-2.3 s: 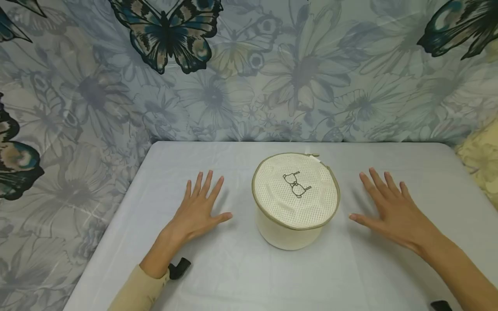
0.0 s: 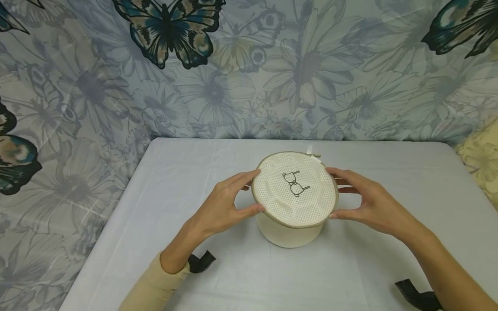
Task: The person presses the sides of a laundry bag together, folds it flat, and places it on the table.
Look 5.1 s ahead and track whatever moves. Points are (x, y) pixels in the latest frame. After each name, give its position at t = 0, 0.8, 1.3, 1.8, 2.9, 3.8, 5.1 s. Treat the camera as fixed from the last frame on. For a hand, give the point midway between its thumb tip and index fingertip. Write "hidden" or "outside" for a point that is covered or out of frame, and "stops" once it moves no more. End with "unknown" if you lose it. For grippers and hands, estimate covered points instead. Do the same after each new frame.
round white mesh laundry bag: (294, 196) (294, 197) (292, 198) (292, 200) (292, 203) (292, 206) (292, 210)
left hand: (269, 190) (273, 193) (272, 194) (273, 197) (273, 201) (274, 206) (279, 212)
right hand: (335, 194) (331, 195) (331, 197) (329, 198) (327, 203) (325, 208) (320, 208)

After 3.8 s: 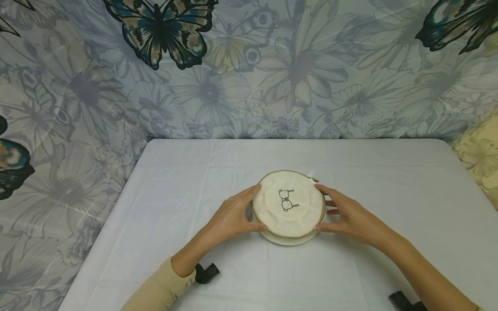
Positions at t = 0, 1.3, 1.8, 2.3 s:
left hand: (270, 206) (275, 211) (285, 218) (289, 218)
right hand: (322, 207) (316, 207) (304, 215) (301, 213)

